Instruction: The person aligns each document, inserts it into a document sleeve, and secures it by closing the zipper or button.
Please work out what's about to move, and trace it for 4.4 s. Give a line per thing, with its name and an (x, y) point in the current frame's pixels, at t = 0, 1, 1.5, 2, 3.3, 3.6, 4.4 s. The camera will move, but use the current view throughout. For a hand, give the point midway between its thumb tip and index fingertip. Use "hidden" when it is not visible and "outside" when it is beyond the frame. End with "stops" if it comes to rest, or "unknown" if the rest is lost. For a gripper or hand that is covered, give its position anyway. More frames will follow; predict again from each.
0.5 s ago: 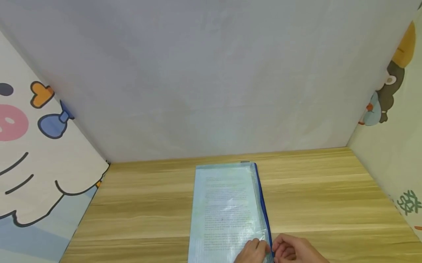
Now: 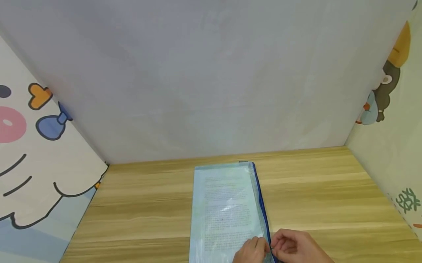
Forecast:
right hand: (267, 242) (264, 241) (261, 238) (260, 237) (262, 220) (262, 215) (260, 200)

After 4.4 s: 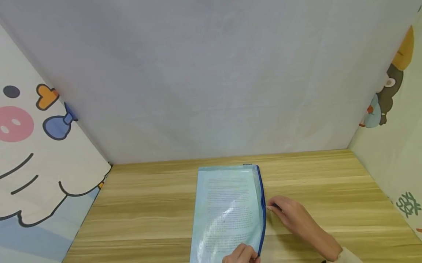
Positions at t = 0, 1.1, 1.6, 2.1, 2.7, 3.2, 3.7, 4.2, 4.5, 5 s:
right hand: (262, 202) (259, 183) (258, 177) (257, 169) (257, 162) (256, 161) (256, 165) (257, 187) (257, 194) (258, 194)

